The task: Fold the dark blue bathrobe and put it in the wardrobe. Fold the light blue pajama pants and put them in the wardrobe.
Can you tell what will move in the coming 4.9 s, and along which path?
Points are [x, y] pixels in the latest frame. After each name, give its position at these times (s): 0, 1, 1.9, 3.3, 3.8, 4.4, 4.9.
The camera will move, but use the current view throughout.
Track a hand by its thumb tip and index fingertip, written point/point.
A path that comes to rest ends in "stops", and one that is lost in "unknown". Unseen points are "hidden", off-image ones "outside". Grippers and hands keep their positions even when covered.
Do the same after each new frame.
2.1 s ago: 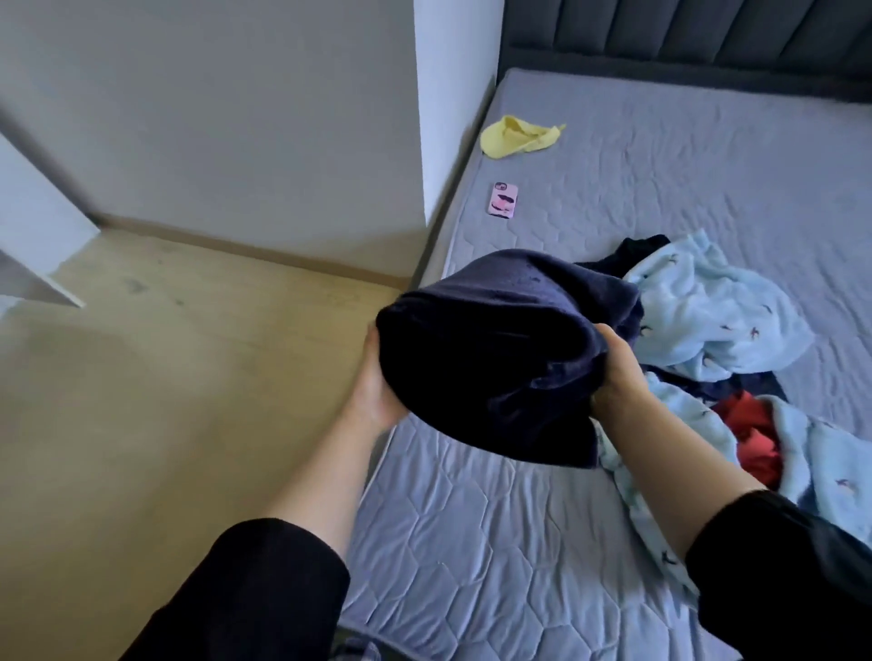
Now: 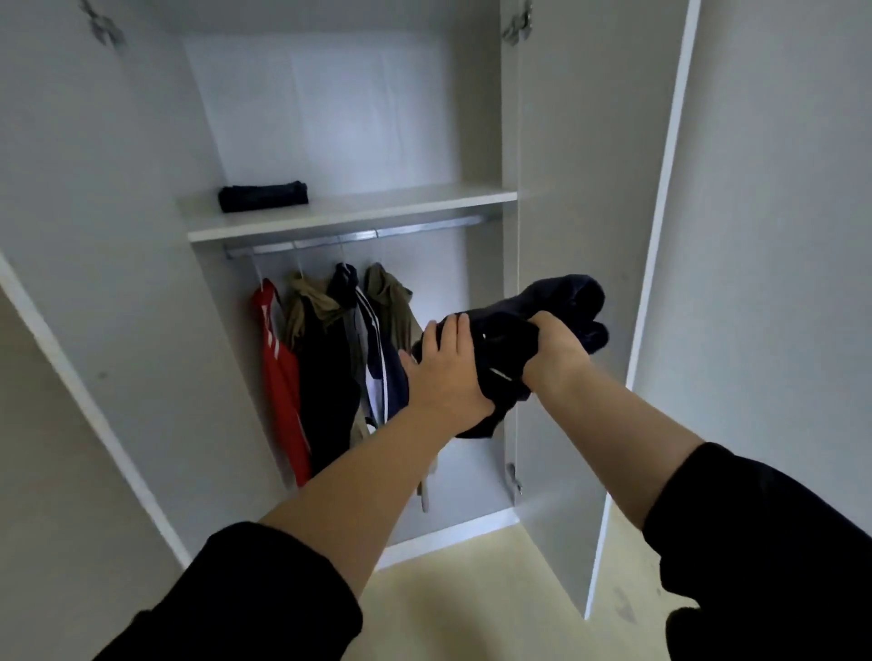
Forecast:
dark blue bathrobe: [511, 343] [269, 160] [260, 201] hidden hidden hidden hidden
left hand: [501, 394]/[464, 311] [292, 170]/[280, 137] [239, 174]/[234, 169] [644, 268]/[667, 219] outside unknown
right hand: [518, 319]/[519, 332] [302, 151]/[292, 150] [254, 183]/[253, 175] [714, 261]/[740, 230] outside unknown

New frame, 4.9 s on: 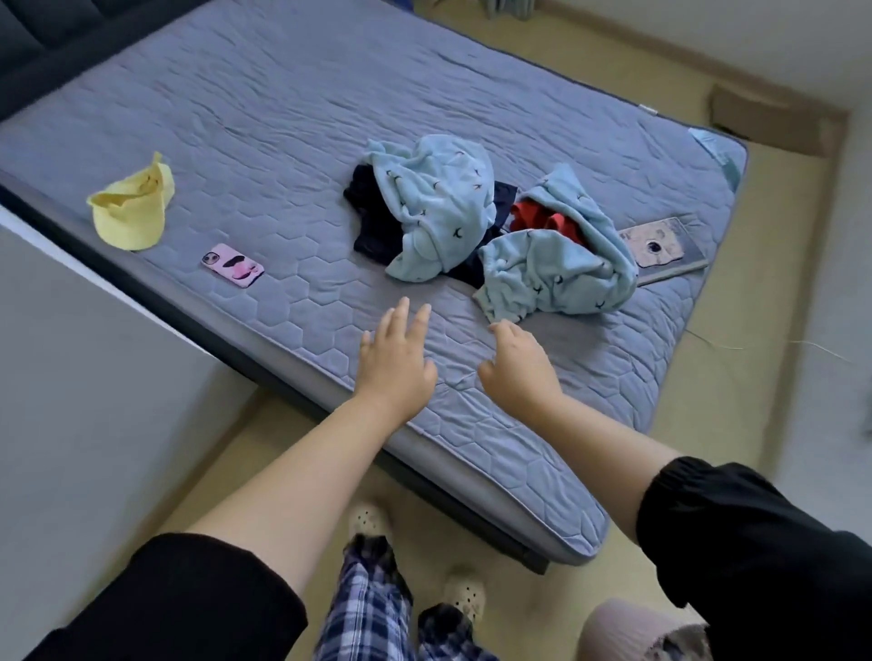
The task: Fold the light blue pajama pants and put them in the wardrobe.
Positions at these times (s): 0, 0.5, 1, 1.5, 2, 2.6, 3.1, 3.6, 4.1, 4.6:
light blue pajama pants: [561, 259] [561, 259] [544, 272] [536, 302] [574, 300] [630, 207] [619, 87] outside [454, 1] [372, 79]
left hand: [427, 355]/[421, 298] [442, 350]/[446, 320] [456, 368]/[454, 327] [456, 379]/[475, 335] [519, 380]/[521, 366] [659, 122]/[644, 115] unknown
right hand: [491, 359]/[492, 337] [475, 352]/[483, 342] [498, 317]/[504, 291] [506, 383]/[492, 378] [556, 379]/[548, 384] [653, 139]/[637, 126] unknown

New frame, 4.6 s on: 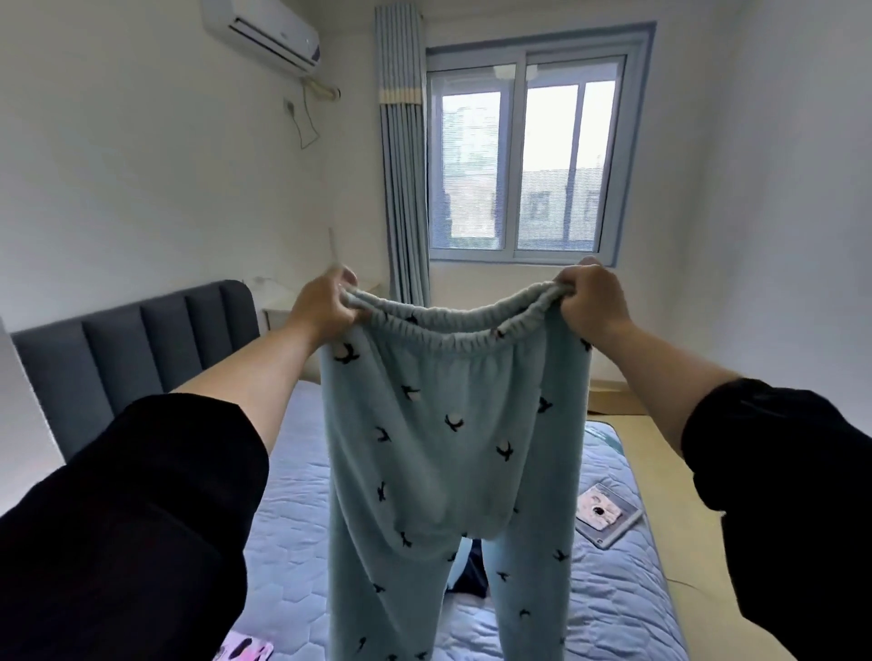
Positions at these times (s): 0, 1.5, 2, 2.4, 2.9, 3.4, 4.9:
light blue pajama pants: [456, 484] outside outside outside [466, 527] [483, 498] [540, 357]
left hand: [366, 310]/[358, 290] [289, 528]/[314, 441] [311, 628]/[300, 610] [354, 542]/[346, 541] [470, 373]/[478, 374] [464, 365]/[487, 362] [525, 189]/[523, 205]
right hand: [571, 292]/[553, 288] outside outside [720, 521]/[718, 503] [493, 356]/[491, 374] [508, 368]/[505, 358] [631, 194]/[632, 209]

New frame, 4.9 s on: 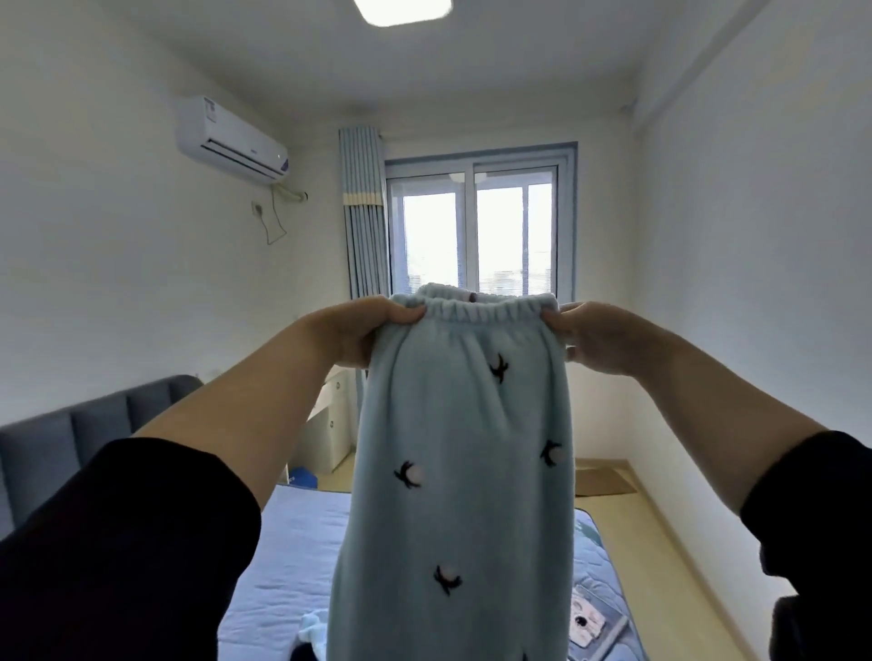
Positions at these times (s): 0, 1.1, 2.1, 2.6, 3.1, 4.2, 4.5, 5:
light blue pajama pants: [461, 484] [464, 277] outside outside outside outside outside outside
left hand: [430, 318]/[437, 327] [431, 169]/[426, 159] outside outside outside outside outside outside
right hand: [535, 316]/[538, 329] [530, 200]/[518, 168] outside outside outside outside outside outside

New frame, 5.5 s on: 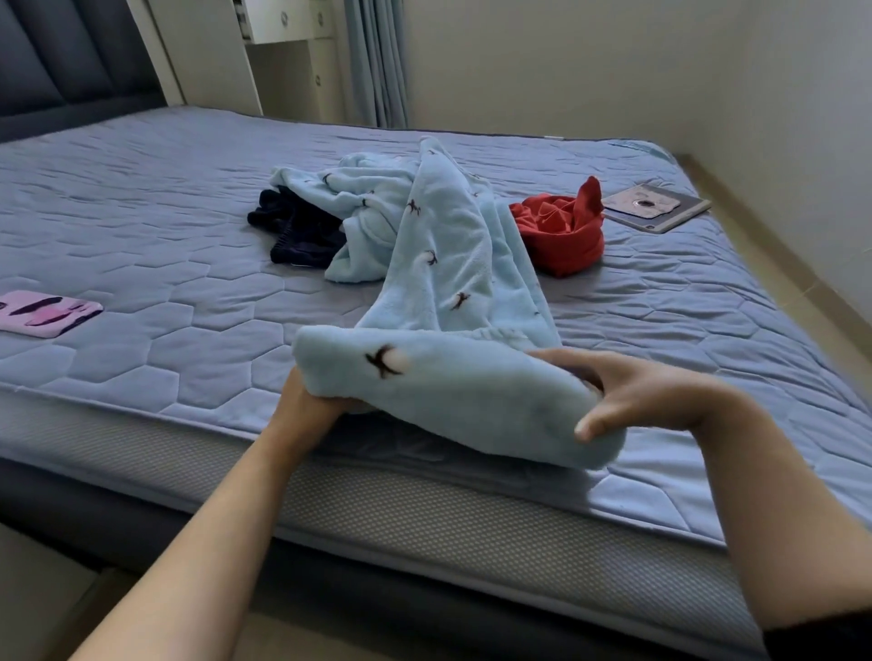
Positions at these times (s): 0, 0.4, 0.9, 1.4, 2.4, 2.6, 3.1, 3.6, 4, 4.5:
light blue pajama pants: [456, 354] [449, 336] [489, 402] [466, 327] [477, 334] [487, 355] [505, 448] [485, 331] [470, 345] [477, 336]
left hand: [379, 390]/[368, 359] [364, 356]/[347, 340] [388, 485]/[393, 431] [394, 334]/[380, 298] [427, 390]/[449, 364] [417, 409]/[427, 408] [413, 477]/[472, 472] [416, 209]/[418, 166] [463, 364]/[447, 319] [380, 357]/[368, 390]
right hand: [569, 445]/[510, 363] [551, 448]/[531, 348] [616, 457]/[576, 417] [537, 340]/[550, 297] [536, 406]/[524, 398] [524, 410]/[526, 409] [619, 458]/[575, 457] [553, 235]/[564, 194] [534, 354]/[551, 336] [569, 333]/[574, 354]

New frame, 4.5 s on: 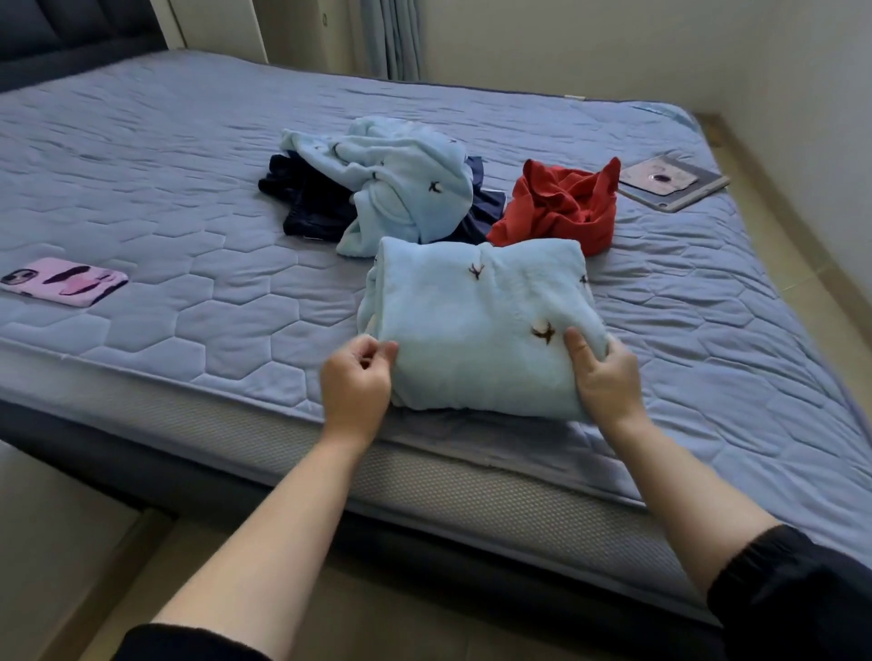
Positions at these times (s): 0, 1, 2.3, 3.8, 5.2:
light blue pajama pants: [480, 327] [459, 279] hidden hidden hidden
left hand: [390, 341]/[379, 372] [352, 291]/[362, 315] unknown
right hand: [567, 324]/[570, 343] [506, 281]/[489, 287] unknown

